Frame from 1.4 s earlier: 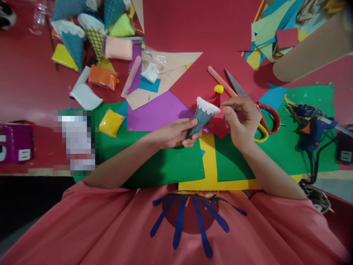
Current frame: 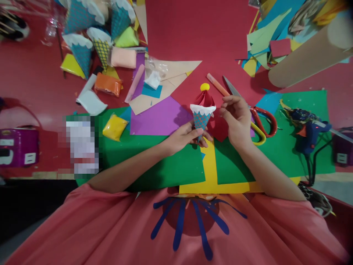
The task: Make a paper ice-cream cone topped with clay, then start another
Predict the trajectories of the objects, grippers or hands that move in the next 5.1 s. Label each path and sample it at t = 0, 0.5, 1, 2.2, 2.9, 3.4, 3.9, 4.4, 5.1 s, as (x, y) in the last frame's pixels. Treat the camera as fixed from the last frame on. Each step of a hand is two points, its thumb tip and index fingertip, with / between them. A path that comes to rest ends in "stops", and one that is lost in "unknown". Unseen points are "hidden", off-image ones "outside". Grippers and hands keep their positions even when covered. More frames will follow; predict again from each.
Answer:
blue paper ice-cream cone with red top and yellow ball: (202, 112) (186, 92) (68, 40) (88, 50) stops
small clear bag of white clay: (154, 77) (154, 77) (154, 77) (162, 71) (188, 119) (190, 124) (193, 129) (190, 124) (135, 84)
small bit of white clay: hidden (211, 113) (212, 113) (221, 105) (220, 107) (208, 120) hidden hidden hidden
left hand: (208, 128)/(204, 129) (191, 114)/(190, 115) (80, 67)/(58, 55) (163, 83)/(163, 67) (196, 123)/(193, 114) (199, 131)/(196, 116) (200, 134)/(199, 119) (198, 132)/(196, 115) (148, 92)/(135, 63)
right hand: (220, 106)/(222, 100) (218, 109)/(221, 100) (220, 108)/(220, 102) (221, 101)/(218, 101) (217, 106)/(217, 105) (208, 119)/(207, 120) (201, 124)/(206, 125) (209, 123)/(201, 126) (224, 113)/(217, 109)

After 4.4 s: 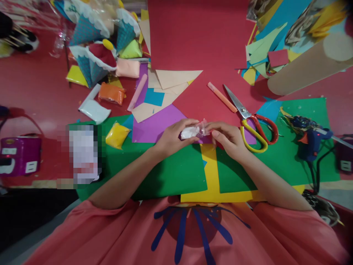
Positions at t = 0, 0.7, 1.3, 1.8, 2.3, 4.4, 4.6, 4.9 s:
small clear bag of white clay: (192, 132) (138, 93) stops
large peach paper sheet: hidden hidden hidden hidden hidden (214, 147) (208, 147) (205, 148)
scissors with red and yellow handles: (244, 114) (244, 114) (254, 113) (250, 108) stops
orange tube-shaped stick: (222, 97) (222, 97) (234, 85) (237, 99) stops
left hand: (200, 140)/(197, 123) (150, 101)/(139, 75) (211, 148)/(215, 132) (205, 146)/(215, 132) (181, 97)/(185, 93) (179, 160)/(185, 144) (176, 161)/(181, 145) (174, 161)/(178, 145)
right hand: (211, 132)/(203, 134) (225, 121)/(219, 117) (226, 113)/(225, 96) unknown

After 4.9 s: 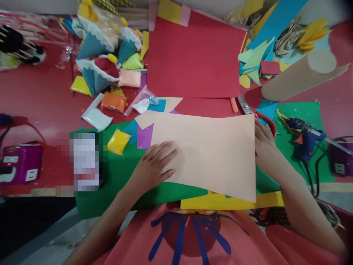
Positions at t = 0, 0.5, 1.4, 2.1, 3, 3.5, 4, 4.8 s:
large peach paper sheet: (204, 152) (204, 144) (205, 149) (205, 149) (206, 156) (207, 155) (216, 145) (216, 145)
scissors with red and yellow handles: (248, 110) (248, 110) (248, 110) (248, 111) (209, 62) (207, 69) stops
white marker pen: (96, 102) (96, 102) (98, 99) hidden (186, 164) (187, 163) (199, 159) (213, 150)
black marker cap: hidden hidden hidden hidden (196, 168) (197, 168) (209, 163) (226, 149)
orange tube-shaped stick: (234, 105) (234, 105) (234, 105) (234, 105) (234, 105) (229, 106) (239, 98) (256, 82)
left hand: (174, 166)/(177, 151) (176, 162)/(177, 145) (97, 98)/(94, 99) unknown
right hand: (245, 141)/(236, 124) (238, 123)/(229, 111) (258, 126)/(255, 114) (258, 137)/(257, 120) (228, 71)/(230, 58) (234, 118)/(228, 110) unknown

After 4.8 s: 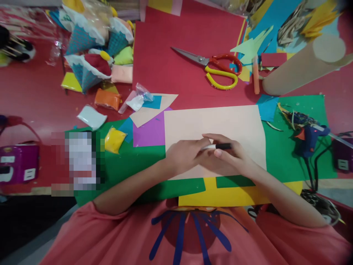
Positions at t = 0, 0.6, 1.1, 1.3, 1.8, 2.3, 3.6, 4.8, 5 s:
large peach paper sheet: (214, 136) (214, 136) (214, 136) (214, 136) (214, 136) (215, 141) (214, 142) (220, 144) (218, 143)
white marker pen: (210, 147) (196, 137) (194, 124) (198, 134) (245, 131) (253, 112) (229, 158) (239, 153) (236, 145)
black marker cap: (223, 146) (210, 136) (226, 92) stops
left hand: (210, 149)/(209, 147) (205, 137)/(191, 137) (193, 127)/(195, 125) (203, 130)/(199, 130) (208, 148)/(208, 141) (208, 156)/(216, 141) (159, 167)/(164, 164) (193, 140)/(196, 138) (202, 135)/(204, 129)
right hand: (212, 149)/(200, 135) (204, 138)/(195, 133) (219, 122)/(225, 93) (210, 136)/(204, 118) (226, 120)/(225, 115) (239, 108)/(226, 98) (221, 154)/(213, 148) (226, 149)/(219, 137) (225, 143)/(216, 132)

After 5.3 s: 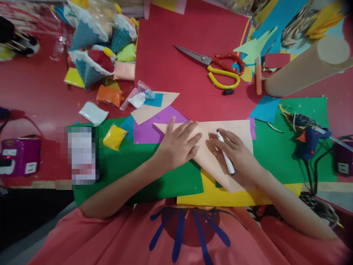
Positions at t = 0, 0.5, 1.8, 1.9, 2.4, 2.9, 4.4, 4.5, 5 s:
left hand: (197, 144)/(202, 134) (194, 154)/(197, 135) (196, 153)/(198, 134) (196, 153)/(199, 134) (178, 151)/(179, 134) (170, 151)/(170, 133) (162, 148)/(165, 131) (161, 148)/(165, 131) (161, 146)/(162, 127)
right hand: (217, 150)/(208, 141) (217, 149)/(212, 137) (214, 147)/(212, 131) (215, 147)/(212, 132) (216, 148)/(212, 134) (216, 149)/(211, 134) (216, 149)/(212, 129) stops

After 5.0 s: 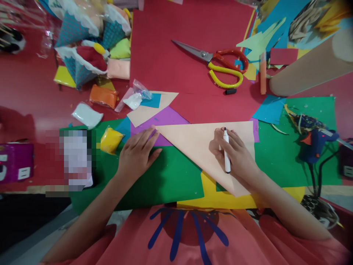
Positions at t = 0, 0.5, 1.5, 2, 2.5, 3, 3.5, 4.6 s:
large peach paper sheet: (212, 149) (212, 148) (212, 148) (212, 148) (212, 149) (211, 149) (211, 148) (225, 151)
white marker pen: (227, 151) (227, 150) (227, 149) (226, 150) (226, 149) (226, 149) (227, 149) (240, 102)
left hand: (160, 149)/(160, 129) (162, 150)/(163, 131) (167, 154)/(172, 138) (177, 163)/(182, 145) (189, 174)/(194, 157) (202, 192)/(210, 174) (210, 192)/(228, 184) (201, 139)/(201, 124)
right hand: (217, 151)/(214, 131) (217, 150)/(215, 131) (216, 150)/(215, 130) (217, 150)/(213, 133) (217, 150)/(214, 130) (216, 150)/(213, 131) (216, 150)/(214, 131) (251, 109)/(248, 95)

